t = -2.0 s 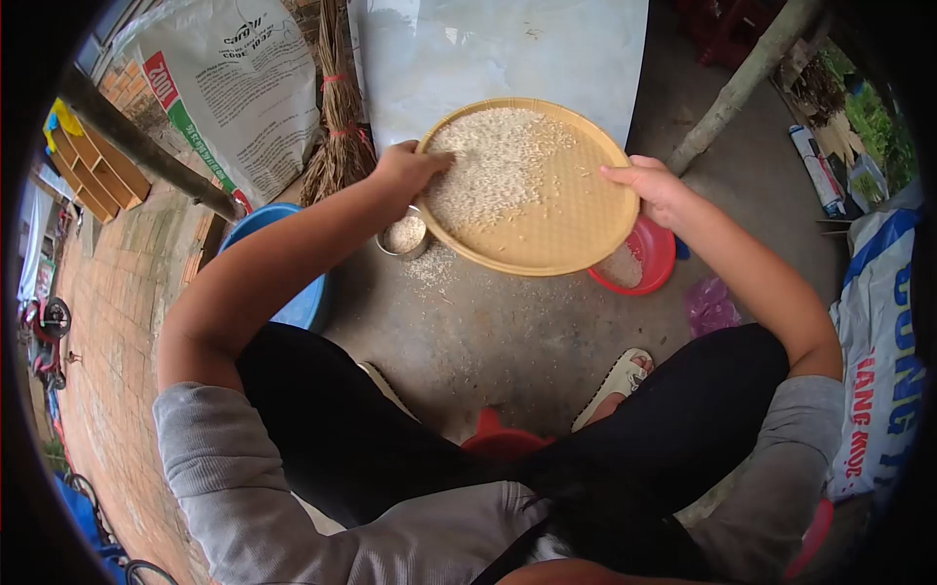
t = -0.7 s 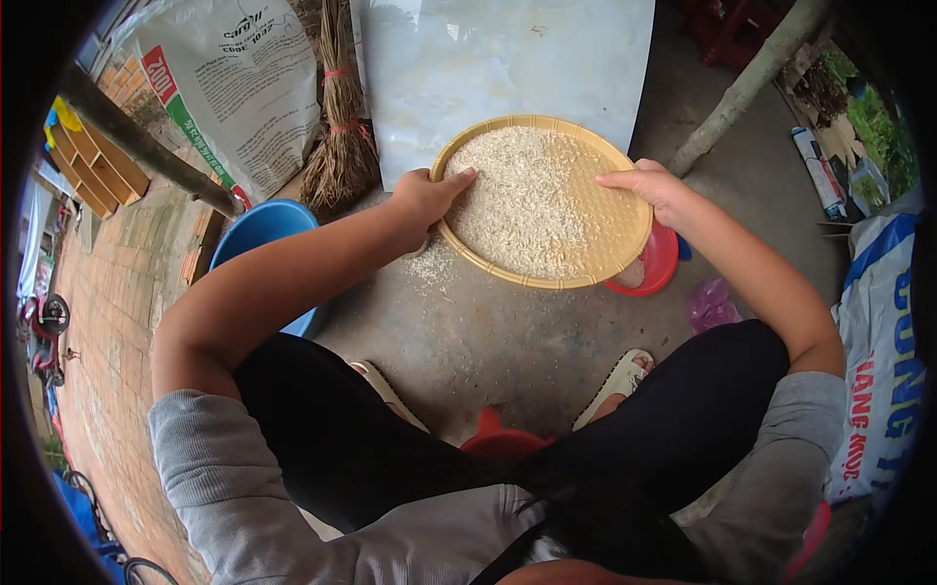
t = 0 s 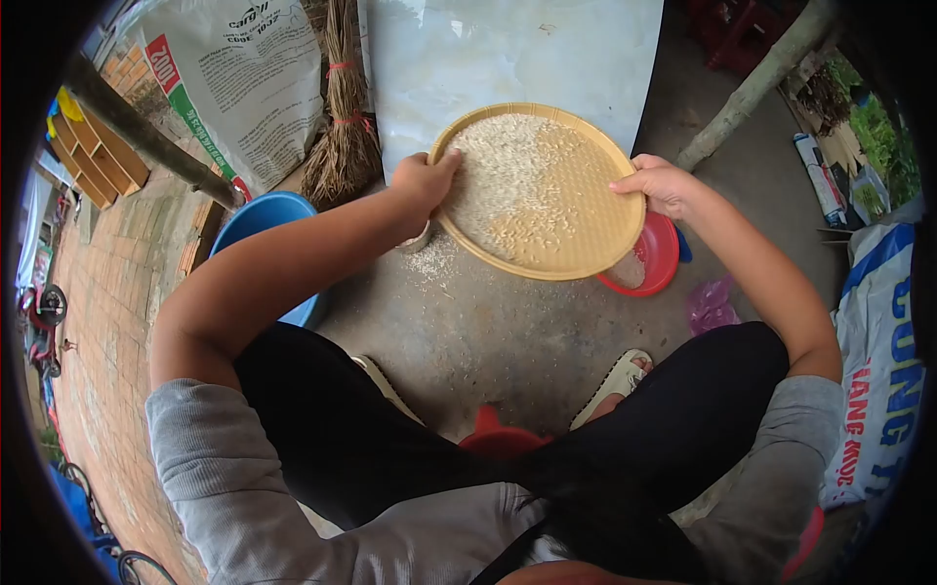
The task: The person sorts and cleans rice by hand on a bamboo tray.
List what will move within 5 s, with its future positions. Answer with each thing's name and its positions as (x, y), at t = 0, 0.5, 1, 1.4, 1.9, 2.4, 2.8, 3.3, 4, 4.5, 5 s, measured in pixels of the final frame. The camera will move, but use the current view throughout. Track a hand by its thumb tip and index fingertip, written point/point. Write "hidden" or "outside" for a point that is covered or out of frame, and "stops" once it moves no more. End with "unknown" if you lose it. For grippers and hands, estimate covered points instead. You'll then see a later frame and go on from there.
round woven bamboo tray: (536, 190) (540, 192) (518, 187) (521, 190) (505, 189) (535, 187) (560, 194) (572, 194) (546, 186) (572, 192) (564, 187)
left hand: (458, 154)/(444, 172) (462, 145)/(455, 168) (438, 137)/(435, 156) (441, 136)/(436, 154) (426, 140)/(425, 156) (453, 133)/(450, 153) (478, 140)/(474, 157) (493, 146)/(488, 157) (458, 142)/(457, 152) (490, 155)/(489, 161) (485, 141)/(481, 148)
right hand: (610, 186)/(609, 176) (616, 186)/(614, 181) (608, 189)/(605, 184) (602, 184)/(599, 191) (595, 187)/(592, 196) (617, 173)/(610, 178) (637, 177)/(627, 183) (640, 176)/(629, 184) (632, 173)/(623, 178) (638, 172)/(630, 179) (633, 171)/(623, 179)

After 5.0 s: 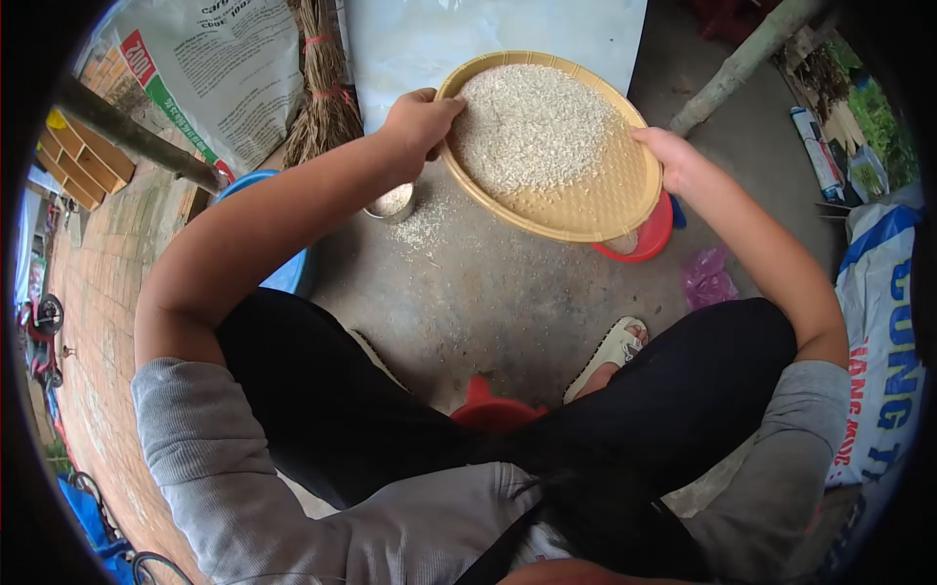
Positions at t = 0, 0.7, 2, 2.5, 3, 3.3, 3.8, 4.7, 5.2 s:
round woven bamboo tray: (548, 146) (499, 135) (495, 137) (485, 140) (488, 140) (548, 148) (516, 156) (548, 147) (539, 150)
left hand: (460, 100)/(457, 109) (410, 91)/(412, 105) (413, 96)/(410, 109) (404, 95)/(403, 110) (414, 99)/(413, 110) (454, 112)/(452, 119) (432, 112)/(429, 124) (457, 111)/(455, 119) (456, 113)/(452, 121)
right hand: (621, 131)/(611, 139) (599, 116)/(594, 124) (599, 123)/(588, 133) (588, 129)/(581, 136) (595, 128)/(586, 136) (626, 131)/(616, 140) (608, 149)/(605, 156) (627, 130)/(619, 135) (623, 141)/(613, 147)

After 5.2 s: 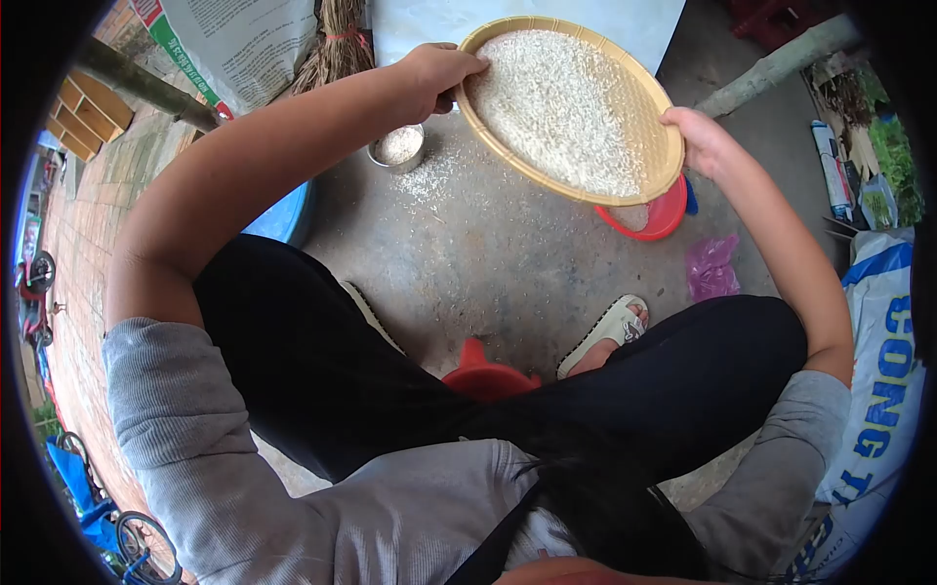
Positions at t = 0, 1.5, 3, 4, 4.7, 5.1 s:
round woven bamboo tray: (570, 110) (516, 91) (552, 109) (511, 86) (543, 92) (537, 94)
left hand: (487, 60)/(480, 68) (425, 43)/(423, 52) (459, 69)/(454, 82) (422, 38)/(420, 53) (443, 54)/(443, 66) (437, 60)/(437, 69)
right hand: (656, 115)/(644, 120) (620, 99)/(609, 107) (639, 104)/(628, 112) (620, 98)/(607, 104) (635, 90)/(623, 98) (630, 88)/(617, 97)

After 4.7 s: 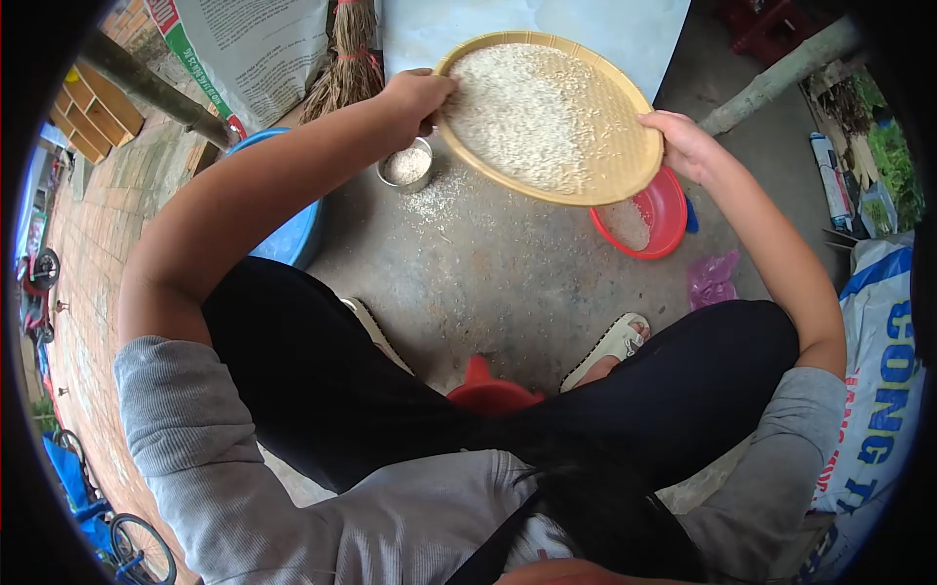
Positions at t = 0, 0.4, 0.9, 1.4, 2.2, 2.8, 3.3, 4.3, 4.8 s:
round woven bamboo tray: (548, 117) (542, 119) (572, 132) (564, 130) (542, 117) (548, 109) (534, 116) (545, 97) (531, 104)
left hand: (454, 80)/(453, 91) (448, 85)/(447, 94) (487, 107)/(482, 113) (483, 101)/(477, 109) (455, 85)/(447, 90) (468, 79)/(453, 101) (479, 77)/(491, 72) (460, 71)/(460, 69) (392, 104)/(389, 88)
right hand: (635, 114)/(623, 122) (630, 112)/(618, 121) (644, 119)/(632, 124) (641, 124)/(628, 131) (628, 118)/(617, 121) (641, 101)/(624, 105) (629, 98)/(613, 102) (626, 87)/(617, 90) (600, 85)/(593, 91)

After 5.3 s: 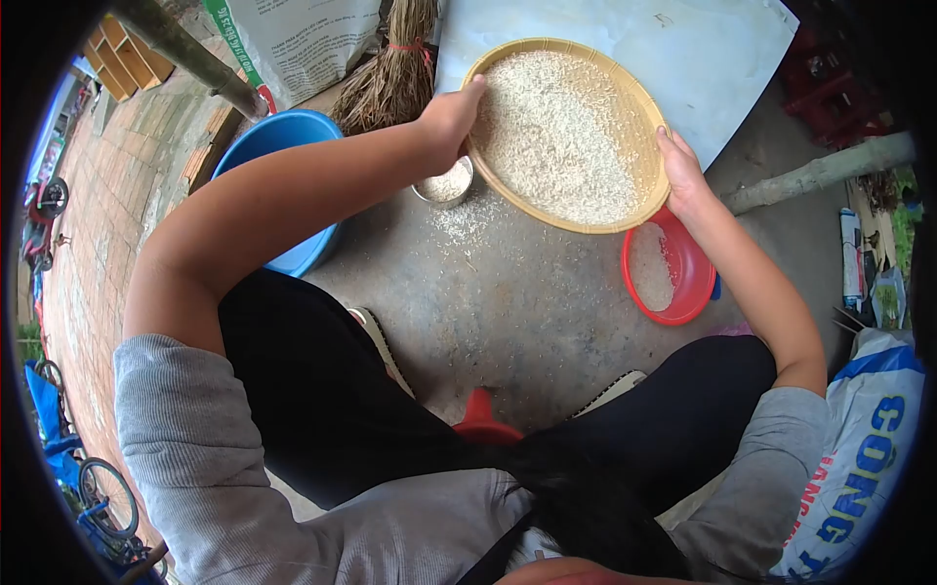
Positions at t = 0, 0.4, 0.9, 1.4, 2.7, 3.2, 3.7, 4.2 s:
round woven bamboo tray: (567, 135) (575, 149) (565, 243) (546, 242) (516, 261) stops
left hand: (481, 81)/(487, 108) (489, 95)/(492, 113) (510, 162)/(493, 169) (479, 242)/(471, 234) (532, 270)/(527, 262) (554, 223)/(532, 250) (558, 220)/(552, 252) (544, 210)/(533, 250)
right hand: (659, 128)/(643, 125) (674, 150)/(655, 147) (656, 277)/(643, 272) (613, 242)/(621, 227) (544, 265)/(544, 250) (551, 262)/(525, 259) (542, 260)/(524, 255) (540, 259)/(525, 258)

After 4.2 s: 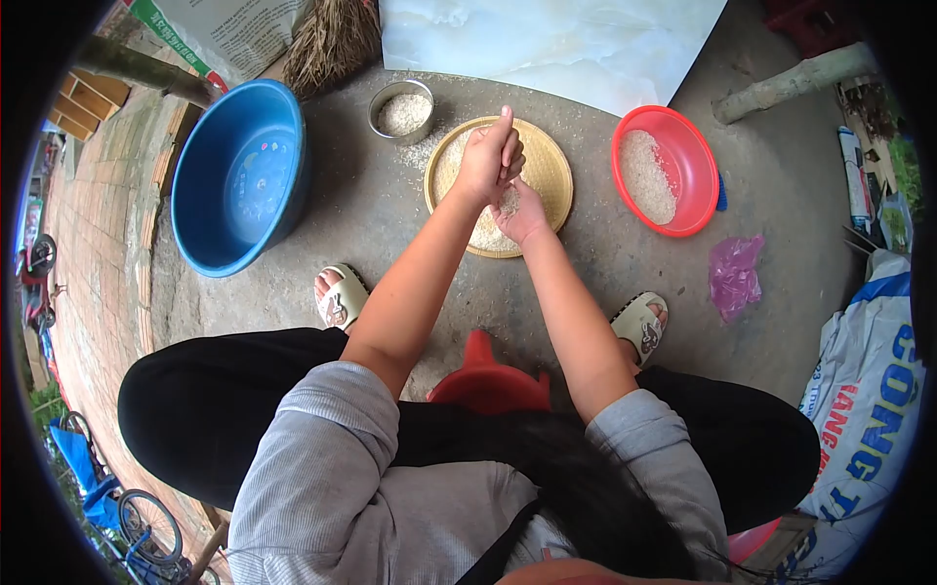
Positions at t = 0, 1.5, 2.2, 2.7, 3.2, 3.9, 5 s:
left hand: (506, 110)/(501, 156) (503, 187)/(495, 159) (504, 186)/(497, 158) (494, 168)/(481, 140) (523, 178)/(523, 149) (529, 155)/(531, 147) (508, 179)/(511, 156)
right hand: (520, 177)/(503, 178) (442, 92)/(419, 95) (487, 100)/(481, 102) (543, 193)/(544, 171) (545, 191)/(550, 168) (564, 162)/(545, 160) (550, 166)/(533, 167)

